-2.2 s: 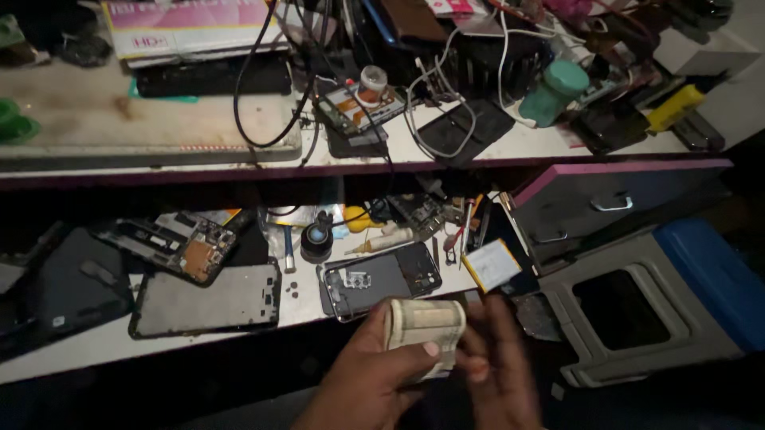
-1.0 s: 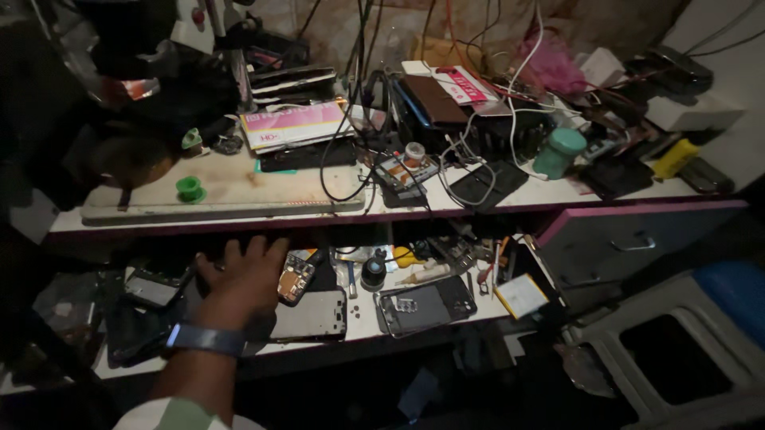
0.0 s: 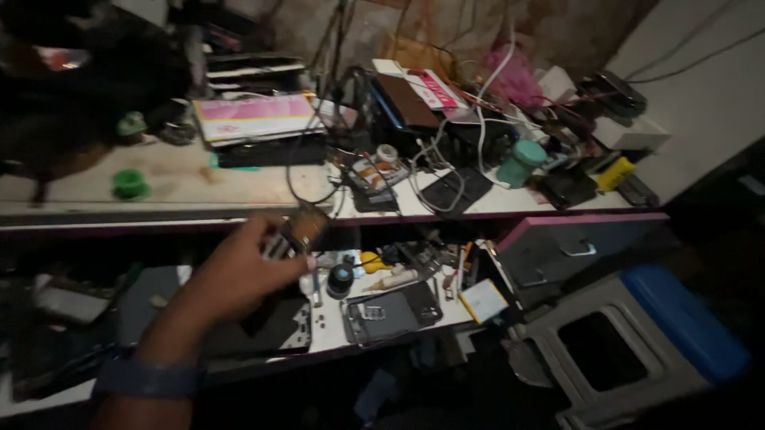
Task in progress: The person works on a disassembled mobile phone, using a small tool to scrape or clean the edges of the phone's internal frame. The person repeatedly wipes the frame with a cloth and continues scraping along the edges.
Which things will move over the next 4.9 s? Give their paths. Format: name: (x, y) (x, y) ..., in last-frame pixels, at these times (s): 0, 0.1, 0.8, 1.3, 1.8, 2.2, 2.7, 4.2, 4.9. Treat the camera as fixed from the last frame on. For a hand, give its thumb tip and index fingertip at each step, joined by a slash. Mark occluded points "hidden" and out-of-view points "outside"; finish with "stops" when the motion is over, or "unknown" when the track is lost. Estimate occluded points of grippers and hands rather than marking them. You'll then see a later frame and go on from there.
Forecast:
phone internal frame with copper-shielded circuit board: (290, 239) (289, 244) (394, 288) (389, 294) (392, 298) (392, 304) (381, 315) (406, 307) (394, 316)
small thin scraping blade: hidden hidden hidden (449, 298) (463, 299) (464, 305) (494, 295) (489, 287) (424, 311)
left hand: (308, 262)/(284, 226) (313, 236)/(290, 215) (383, 297)/(370, 271) (380, 312)/(358, 274) (381, 320)/(368, 284) (384, 319)/(374, 288) (377, 275)/(379, 282) (355, 284)/(404, 266) (345, 284)/(384, 277)
right hand: (431, 387)/(427, 342) (440, 384)/(433, 341) (462, 337)/(452, 291) (459, 324)/(459, 306) (457, 326)/(461, 324) (473, 326)/(475, 315) (500, 299)/(496, 284) (502, 289)/(496, 284) (439, 317)/(444, 309)

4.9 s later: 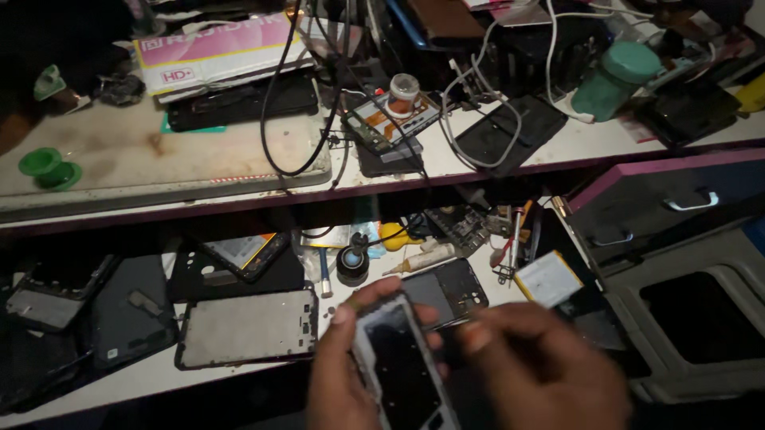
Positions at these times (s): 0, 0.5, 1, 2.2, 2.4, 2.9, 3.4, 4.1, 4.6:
phone internal frame with copper-shielded circuit board: (403, 370) (399, 374) (401, 377) (415, 383) (414, 389) (389, 387) (374, 384) (405, 392) (419, 384)
small thin scraping blade: (454, 324) (404, 338) (414, 339) (417, 349) hidden hidden hidden (429, 332) (464, 319)
left hand: (337, 301)/(396, 279) (352, 313)/(431, 289) (358, 316)/(437, 296) (392, 320)/(460, 309) (385, 319)/(464, 315) (382, 308)/(451, 317) (367, 302)/(447, 316) (376, 319)/(440, 315) (385, 326)/(442, 317)
right hand: (477, 335)/(484, 320) (412, 346)/(420, 321) (431, 395)/(436, 337) (419, 371)/(428, 350) (418, 365)/(417, 341) (391, 362)/(398, 351) (382, 377)/(381, 366) (441, 343)/(448, 326) (473, 326)/(486, 309)

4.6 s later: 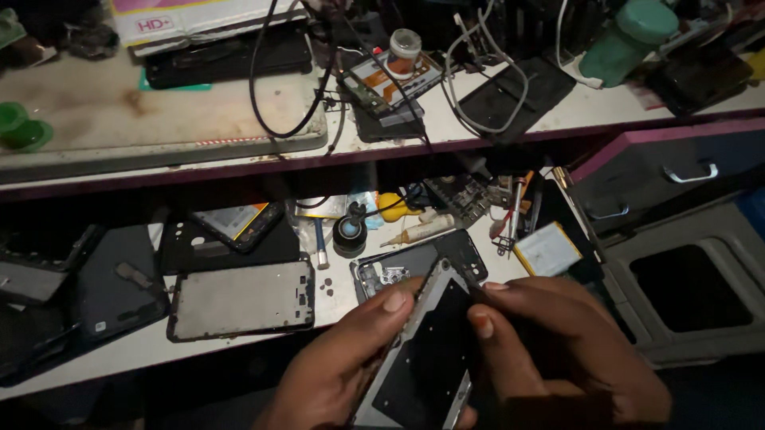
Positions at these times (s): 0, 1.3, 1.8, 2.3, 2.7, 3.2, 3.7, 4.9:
phone internal frame with copper-shielded circuit board: (424, 358) (433, 368) (429, 363) (433, 361) (424, 363) (424, 364) (436, 363) (372, 336)
small thin scraping blade: (476, 293) (471, 290) (464, 294) (494, 289) (458, 280) (456, 286) (473, 286) hidden
left hand: (389, 299)/(447, 289) (417, 301)/(467, 306) (413, 301)/(467, 304) (418, 302)/(460, 301) (418, 304)/(448, 289) (426, 307)/(456, 291) (442, 320)/(462, 299) (328, 264)/(419, 263)
right hand: (484, 300)/(500, 282) (474, 301)/(474, 283) (475, 309)/(472, 291) (520, 280)/(538, 261) (456, 310)/(465, 278) (457, 303)/(467, 279) (473, 300)/(481, 296) (531, 346)/(528, 339)

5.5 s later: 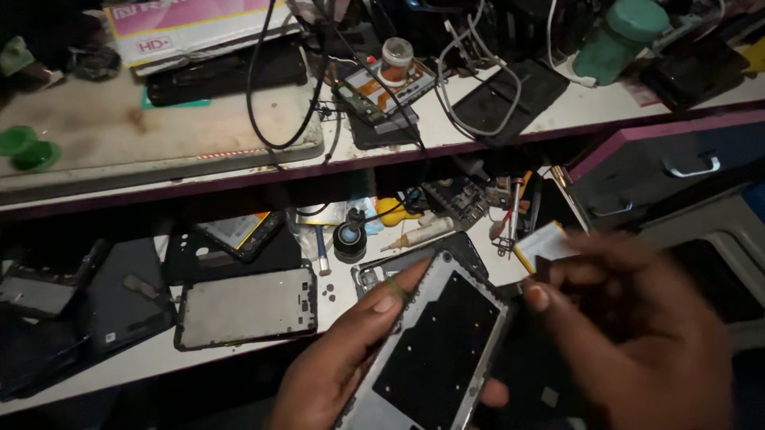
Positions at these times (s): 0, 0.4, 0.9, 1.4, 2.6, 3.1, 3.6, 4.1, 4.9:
phone internal frame with copper-shielded circuit board: (430, 356) (455, 366) (461, 369) (459, 378) (429, 366) (388, 342) stops
small thin scraping blade: (538, 270) (502, 282) (496, 288) (489, 286) hidden hidden hidden hidden hidden
left hand: (383, 299)/(444, 266) (420, 329)/(465, 300) (430, 331)/(469, 286) (429, 341)/(473, 288) (402, 315)/(456, 272) (365, 321)/(414, 288) (373, 311)/(415, 303) (373, 318)/(421, 306) (380, 339)/(417, 312)
right hand: (541, 298)/(560, 259) (510, 296)/(516, 276) (503, 296)/(509, 278) (494, 289)/(506, 270) (430, 326)/(435, 307) (416, 409)/(407, 383) (375, 416)/(362, 412) (378, 425)/(363, 402) (414, 402)/(397, 382)

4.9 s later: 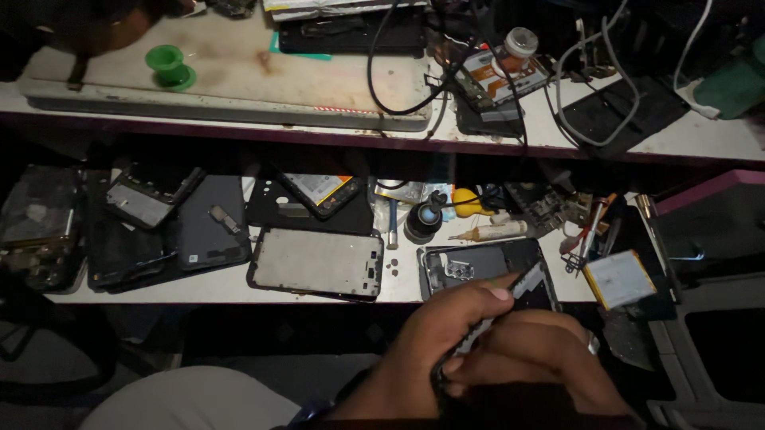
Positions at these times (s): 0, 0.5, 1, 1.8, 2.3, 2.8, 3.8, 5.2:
phone internal frame with copper-shielded circuit board: (490, 322) (499, 313) (503, 312) (510, 313) (505, 310) (505, 313) (501, 308) (510, 338)
left hand: (480, 319)/(517, 302) (484, 330)/(494, 290) (472, 310)/(512, 303) (478, 302)/(496, 309) (487, 341)/(494, 292) (492, 348)/(496, 290) (477, 336)/(487, 283) (508, 342)/(535, 280)
right hand: (487, 390)/(476, 366) (456, 384)/(469, 354) (472, 386)/(477, 378) (455, 383)/(452, 366) (479, 392)/(484, 377) (459, 383)/(455, 363) (471, 381)/(475, 376) (504, 345)/(517, 332)

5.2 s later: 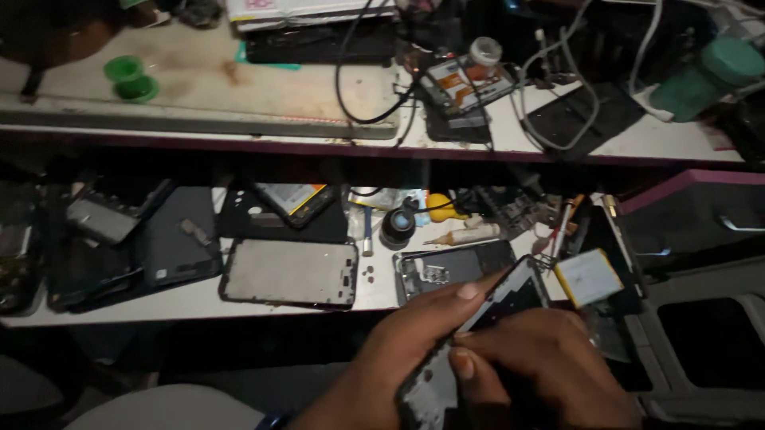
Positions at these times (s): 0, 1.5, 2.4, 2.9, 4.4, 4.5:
phone internal frame with copper-shielded circuit board: (466, 340) (515, 369) (517, 370) (512, 373) (499, 366) (500, 366)
small thin scraping blade: hidden (561, 286) (571, 284) (569, 287) (534, 298) (535, 299)
left hand: (463, 345)/(490, 283) (499, 322)/(536, 299) (498, 316)/(535, 297) (498, 319)/(536, 301) (497, 319)/(535, 289) (495, 318)/(533, 290)
right hand: (466, 347)/(477, 334) (561, 300)/(573, 293) (571, 298)/(585, 289) (566, 300)/(578, 295) (534, 311)/(552, 300) (533, 306)/(554, 297)

